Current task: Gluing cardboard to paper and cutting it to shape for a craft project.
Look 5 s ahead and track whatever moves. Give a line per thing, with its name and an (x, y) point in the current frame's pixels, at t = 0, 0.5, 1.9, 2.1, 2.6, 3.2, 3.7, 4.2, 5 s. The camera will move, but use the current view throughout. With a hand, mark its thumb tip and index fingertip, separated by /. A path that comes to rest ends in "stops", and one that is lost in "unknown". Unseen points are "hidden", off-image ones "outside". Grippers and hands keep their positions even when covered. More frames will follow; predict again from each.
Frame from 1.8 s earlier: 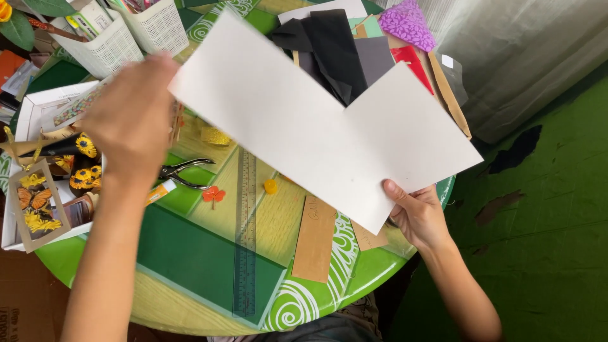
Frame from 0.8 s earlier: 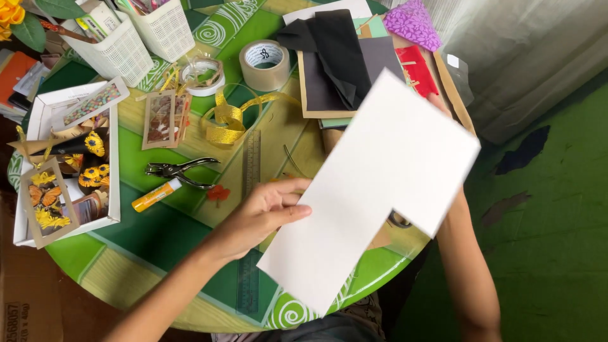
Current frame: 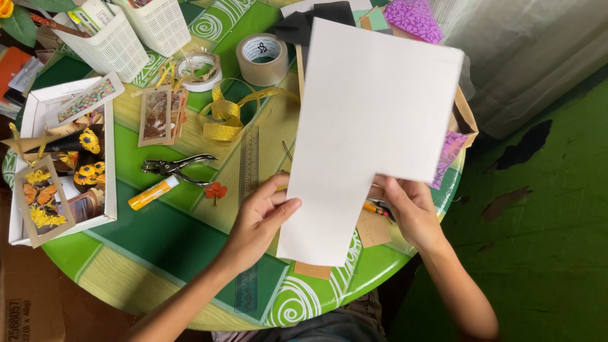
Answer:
white L-shaped paper sheet: (359, 133) (368, 137) (366, 221) (415, 209) (330, 193) (204, 155) (168, 172) (215, 162) (269, 152)
brown cardboard rectangle: (314, 266) (314, 266) (314, 266) (314, 266) (314, 266) (314, 266) (314, 234) (354, 285) (318, 202)
left hand: (289, 204)/(300, 187) (305, 216)/(311, 194) (298, 261)/(294, 222) (281, 291)/(305, 276) (288, 241)/(298, 210) (209, 224)/(217, 212) (179, 250)/(181, 239) (221, 234)/(231, 213) (273, 224)/(279, 204)
right hand: (388, 183)/(379, 155) (396, 180)/(381, 184) (407, 269)/(394, 276) (436, 264)/(455, 252) (384, 189)/(363, 194) (366, 227)/(351, 231) (333, 310)/(321, 269) (383, 322)/(375, 315) (356, 166)/(354, 164)

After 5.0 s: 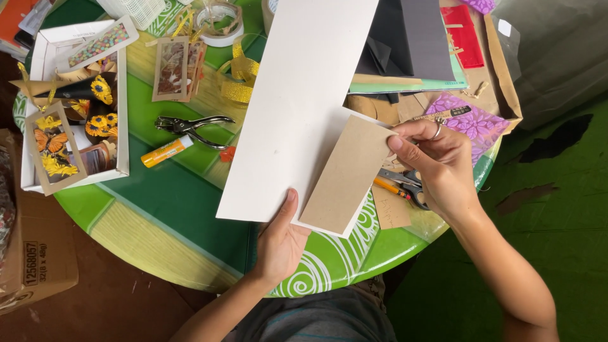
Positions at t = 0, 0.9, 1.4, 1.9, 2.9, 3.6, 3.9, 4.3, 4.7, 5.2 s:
white L-shaped paper sheet: (296, 116) (297, 118) (297, 121) (298, 126) (301, 127) (272, 127) (261, 123) (284, 120) (306, 121) (302, 114)
brown cardboard rectangle: (347, 176) (348, 175) (353, 177) (355, 177) (358, 184) (350, 181) (335, 178) (349, 180) (356, 168) (356, 166)
left hand: (295, 195)/(302, 174) (301, 207)/(296, 179) (310, 212)/(345, 193) (323, 217)/(339, 205) (330, 228)/(328, 204) (328, 235)/(327, 205) (313, 228)/(308, 207) (326, 230)/(314, 193) (344, 214)/(336, 192) (342, 208)/(331, 182)
right hand: (394, 141)/(391, 138) (390, 140)/(388, 136) (392, 140)/(392, 138) (394, 142)/(391, 136) (399, 148)/(395, 144) (377, 191)/(397, 171) (404, 173)/(433, 153) (412, 162)/(372, 146) (379, 128)/(370, 131) (375, 127)/(371, 134)

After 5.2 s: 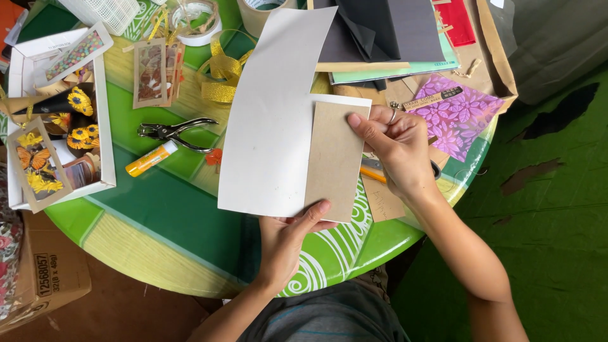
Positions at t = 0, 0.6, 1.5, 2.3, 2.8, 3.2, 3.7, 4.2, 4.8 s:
white L-shaped paper sheet: (277, 112) (279, 109) (276, 111) (282, 104) (281, 106) (291, 102) (290, 103) (311, 111) (310, 109)
brown cardboard rectangle: (335, 162) (336, 164) (339, 166) (337, 161) (335, 162) (346, 159) (348, 161) (364, 175) (363, 173)
left hand: (327, 206)/(316, 179) (328, 208)/(321, 195) (330, 212)/(318, 194) (337, 215)/(343, 215) (334, 215)/(342, 218) (325, 221)/(323, 235) (316, 214)/(324, 217) (326, 222)/(327, 236) (326, 221)/(332, 224)
right hand: (353, 119)/(350, 127) (358, 121)/(357, 134) (361, 121)/(367, 144) (360, 119)/(362, 136) (359, 120)/(363, 137) (370, 117)/(367, 122) (373, 121)/(370, 128) (358, 134)/(362, 132) (360, 130)/(363, 133)

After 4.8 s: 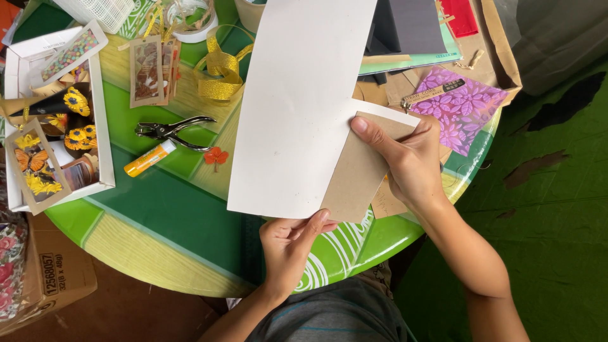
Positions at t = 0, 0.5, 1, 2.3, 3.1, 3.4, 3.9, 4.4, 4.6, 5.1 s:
white L-shaped paper sheet: (306, 105) (306, 105) (293, 116) (286, 114) (285, 110) (292, 101) stops
brown cardboard rectangle: (361, 168) (361, 168) (359, 174) (348, 167) (348, 168) (347, 160) stops
left hand: (324, 218)/(330, 220) (324, 218)/(330, 226) (324, 222)/(318, 240) (313, 214)/(293, 245) (319, 215)/(305, 246) (314, 209)/(317, 235) (318, 211)/(327, 229) stops
right hand: (356, 125)/(360, 128) (356, 125)/(359, 124) (385, 100)/(367, 138) (348, 125)/(341, 87) (346, 124)/(339, 89) (353, 119)/(351, 84) stops

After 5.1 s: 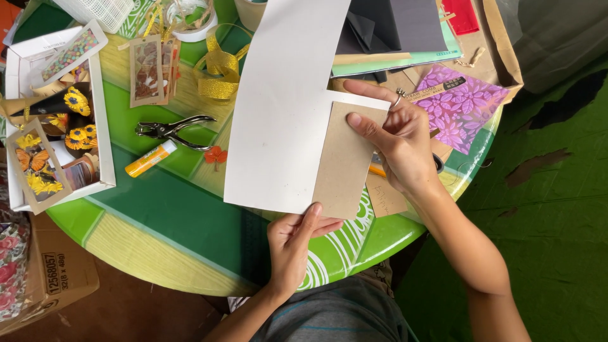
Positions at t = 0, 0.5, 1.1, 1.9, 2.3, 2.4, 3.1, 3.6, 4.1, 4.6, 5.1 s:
white L-shaped paper sheet: (288, 102) (288, 101) (288, 102) (315, 102) (397, 143) (401, 142) (403, 140) (374, 121) (374, 118) (378, 111) (380, 111)
brown cardboard rectangle: (346, 161) (346, 161) (347, 161) (342, 162) (360, 211) (361, 210) (363, 208) (353, 188) (355, 181) (356, 174) (357, 175)
left hand: (317, 210)/(326, 231) (319, 210)/(316, 237) (318, 210)/(314, 236) (294, 209)/(296, 201) (303, 211)/(307, 197) (304, 209)/(308, 195) (309, 205)/(312, 194) (293, 186)/(295, 174) (293, 181)/(297, 169) (305, 196)/(302, 169) (305, 193)/(305, 171)
right hand: (350, 118)/(349, 86) (352, 118)/(350, 86) (352, 119)/(350, 88) (380, 135)/(379, 98) (428, 191)/(426, 188) (431, 193)/(428, 191) (426, 197)/(428, 184) (422, 191)/(400, 184) (406, 189)/(398, 179) (403, 185)/(398, 181) (401, 189)/(401, 183)

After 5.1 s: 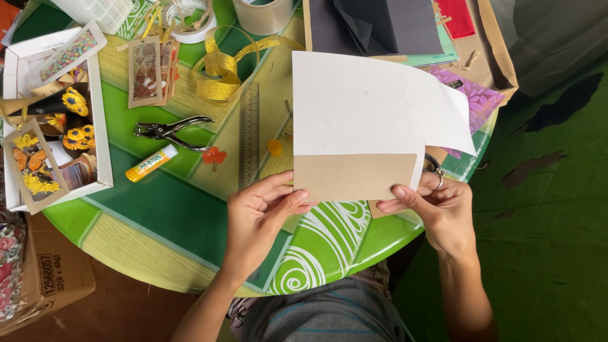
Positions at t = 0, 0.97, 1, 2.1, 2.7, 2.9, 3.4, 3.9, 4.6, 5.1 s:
white L-shaped paper sheet: (376, 114) (371, 125) (371, 125) (371, 119) (366, 140) (367, 139) (355, 153) (297, 154) (295, 150) (271, 141)
brown cardboard rectangle: (354, 178) (353, 187) (353, 187) (349, 184) (339, 202) (337, 202) (331, 207) (269, 228) (271, 216) (255, 232)
black-handled scissors: (427, 165) (427, 165) (427, 165) (427, 165) (427, 165) (427, 165) (427, 165) (427, 165) (400, 176) (406, 241)
left hand: (302, 195)/(302, 173) (301, 189)/(301, 187) (301, 189)/(301, 188) (304, 191)/(303, 173) (298, 193)/(298, 193) (293, 195)/(294, 201) (314, 199)/(305, 178) (314, 219)/(290, 182) (314, 224)/(312, 207) (314, 245)/(307, 226)
right hand: (397, 191)/(397, 186) (397, 197)/(394, 187) (397, 197)/(395, 188) (393, 198)/(393, 188) (394, 178)/(392, 170) (395, 179)/(394, 173) (369, 171)/(368, 154) (337, 204)/(327, 169) (415, 189)/(421, 174) (418, 265)/(409, 246)

